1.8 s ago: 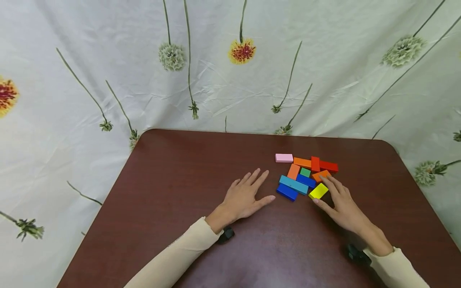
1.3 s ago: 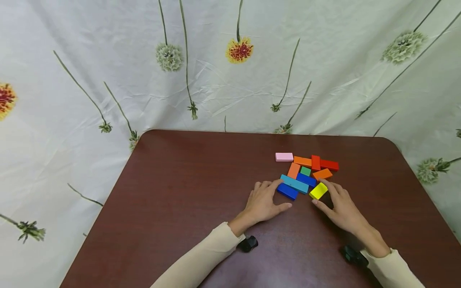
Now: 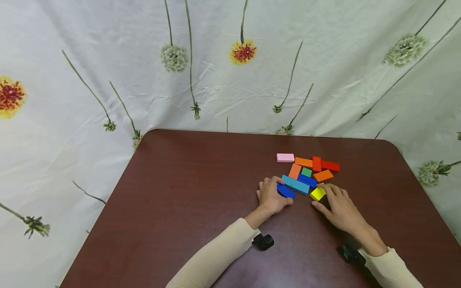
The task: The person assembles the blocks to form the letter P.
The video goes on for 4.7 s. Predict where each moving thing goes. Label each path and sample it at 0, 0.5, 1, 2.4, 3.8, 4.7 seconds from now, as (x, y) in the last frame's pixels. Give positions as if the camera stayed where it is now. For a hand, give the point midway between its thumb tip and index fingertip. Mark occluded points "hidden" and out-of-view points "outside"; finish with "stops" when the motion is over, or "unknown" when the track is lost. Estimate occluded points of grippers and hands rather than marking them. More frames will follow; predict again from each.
dark blue block: (286, 191) (281, 194) (267, 198) (225, 227) (222, 230) (222, 230)
yellow block: (318, 193) (318, 193) (318, 193) (318, 193) (322, 190) (266, 187)
left hand: (279, 192) (276, 195) (259, 200) (218, 226) (215, 228) (214, 228)
right hand: (306, 194) (305, 194) (305, 195) (308, 194) (312, 192) (258, 190)

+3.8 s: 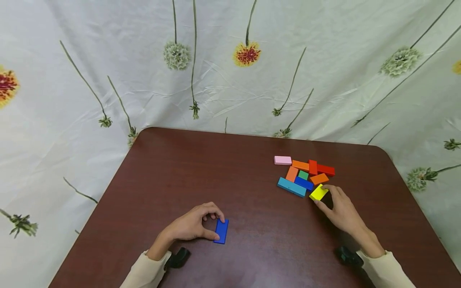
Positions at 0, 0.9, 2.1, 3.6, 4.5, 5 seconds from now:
yellow block: (319, 193) (266, 189) (227, 205) (226, 208) stops
right hand: (310, 194) (257, 191) (218, 208) (216, 209) (248, 188) (282, 186)

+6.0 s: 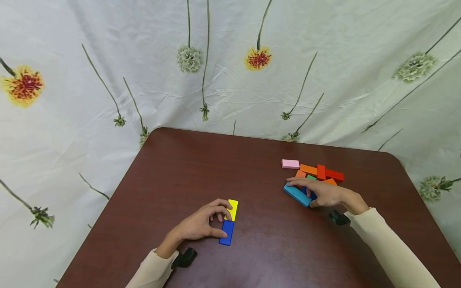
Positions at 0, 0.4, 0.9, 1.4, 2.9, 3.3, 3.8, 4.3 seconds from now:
long light blue block: (297, 195) (296, 196) (290, 193) (275, 189) (239, 186) stops
right hand: (288, 195) (287, 195) (281, 192) (265, 190) (229, 186) stops

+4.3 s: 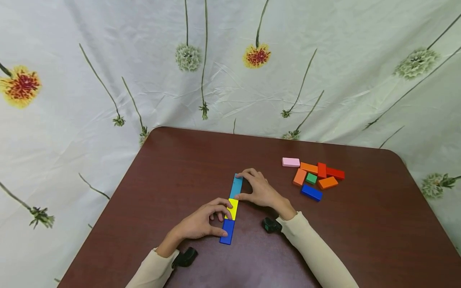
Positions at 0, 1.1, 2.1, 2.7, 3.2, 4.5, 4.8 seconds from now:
salmon orange block: (300, 177) (300, 177) (300, 177) (300, 177) (298, 179) (265, 174) (255, 171)
right hand: (226, 186) (227, 185) (281, 173) (287, 177) (288, 179) (256, 175) (246, 171)

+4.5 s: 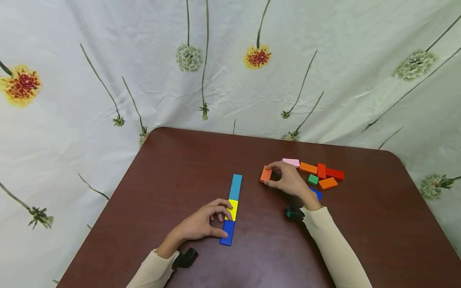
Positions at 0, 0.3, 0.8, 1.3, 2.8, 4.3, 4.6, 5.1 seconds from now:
salmon orange block: (266, 174) (255, 171) (243, 165) (240, 165) stops
right hand: (256, 175) (246, 172) (234, 165) (231, 165) (229, 167) (271, 183) (289, 186) (295, 194)

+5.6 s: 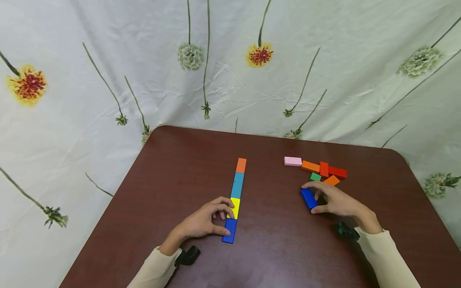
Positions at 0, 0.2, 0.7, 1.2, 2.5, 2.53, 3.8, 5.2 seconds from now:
dark blue block: (309, 199) (308, 198) (290, 186) (272, 170) (244, 151) stops
right hand: (297, 199) (297, 197) (279, 186) (261, 170) (235, 150) (234, 150) (235, 151) (240, 153)

